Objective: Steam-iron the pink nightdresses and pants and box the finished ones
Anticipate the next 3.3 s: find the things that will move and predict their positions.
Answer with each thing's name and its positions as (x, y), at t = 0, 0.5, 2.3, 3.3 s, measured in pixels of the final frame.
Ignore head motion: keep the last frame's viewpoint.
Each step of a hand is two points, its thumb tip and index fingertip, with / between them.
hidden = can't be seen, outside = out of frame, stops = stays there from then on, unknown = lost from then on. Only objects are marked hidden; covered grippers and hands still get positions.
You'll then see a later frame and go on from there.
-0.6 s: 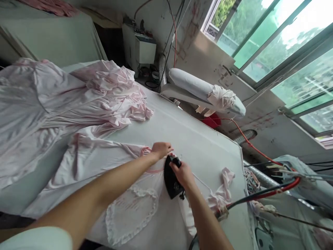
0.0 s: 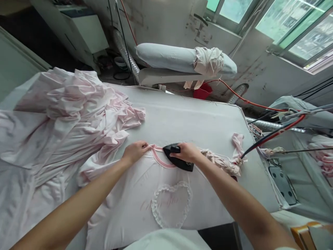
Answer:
black steam iron: (178, 157) (156, 157) (205, 147) (212, 157)
pink nightdress with lace heart: (161, 193) (154, 197) (163, 185) (164, 193)
left hand: (152, 145)/(147, 149) (123, 165)/(112, 169) (105, 181)/(87, 177) (137, 151)/(139, 146)
right hand: (172, 150)/(177, 150) (146, 151)/(154, 151) (152, 162)/(152, 161) (208, 156)/(210, 155)

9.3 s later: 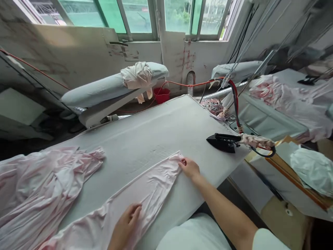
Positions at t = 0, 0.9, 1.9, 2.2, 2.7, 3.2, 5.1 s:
pink nightdress with lace heart: (133, 205) (125, 209) (151, 193) (152, 192) (168, 183) (147, 199) (210, 203)
left hand: (139, 212)/(140, 212) (165, 168)/(156, 175) (196, 167)/(194, 170) (185, 151)/(179, 153) (180, 154)/(183, 151) (198, 165)/(187, 155) (147, 198)/(142, 205)
right hand: (179, 164)/(181, 164) (165, 150)/(168, 157) (196, 166)/(196, 166) (193, 170)/(192, 166) (191, 170)/(191, 172) (217, 145)/(215, 139) unknown

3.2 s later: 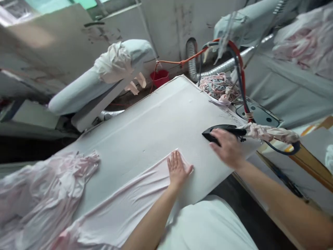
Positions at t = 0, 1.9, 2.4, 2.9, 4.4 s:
pink nightdress with lace heart: (130, 208) (201, 209) (166, 201) (131, 156) (147, 172)
left hand: (190, 166)/(178, 153) (133, 204)/(131, 208) unknown

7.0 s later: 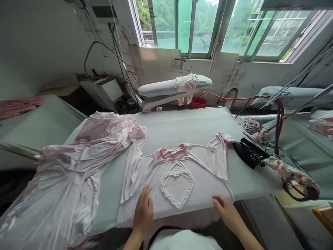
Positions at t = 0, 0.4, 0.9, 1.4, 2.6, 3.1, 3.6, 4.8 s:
pink nightdress with lace heart: (177, 184) (166, 178) (172, 172) (181, 176) (183, 170) (195, 159) (184, 168) (183, 176)
left hand: (145, 200)/(150, 189) (143, 162)/(142, 160) (176, 146)/(176, 150) unknown
right hand: (213, 201)/(210, 201) (158, 148)/(157, 151) (183, 136)/(179, 134) (219, 149)/(222, 149) (181, 155)/(181, 159) (185, 149)/(182, 153) (190, 167)/(198, 159) (218, 144)/(219, 147)

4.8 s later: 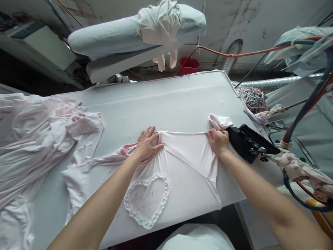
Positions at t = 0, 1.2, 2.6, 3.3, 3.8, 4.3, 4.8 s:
black steam iron: (247, 143) (176, 157) (132, 157) (177, 133) (177, 130) stops
pink nightdress with lace heart: (156, 184) (152, 187) (130, 190) (139, 193) (118, 193) (130, 187) (131, 196)
left hand: (162, 144)/(160, 136) (157, 130)/(156, 133) (113, 149)/(108, 157) (127, 165)/(134, 160) (126, 168)/(126, 170) (98, 180)/(85, 172) (71, 182)/(68, 176)
right hand: (207, 132)/(209, 134) (160, 151)/(168, 150) (114, 162)/(126, 156) (164, 120)/(174, 121) unknown

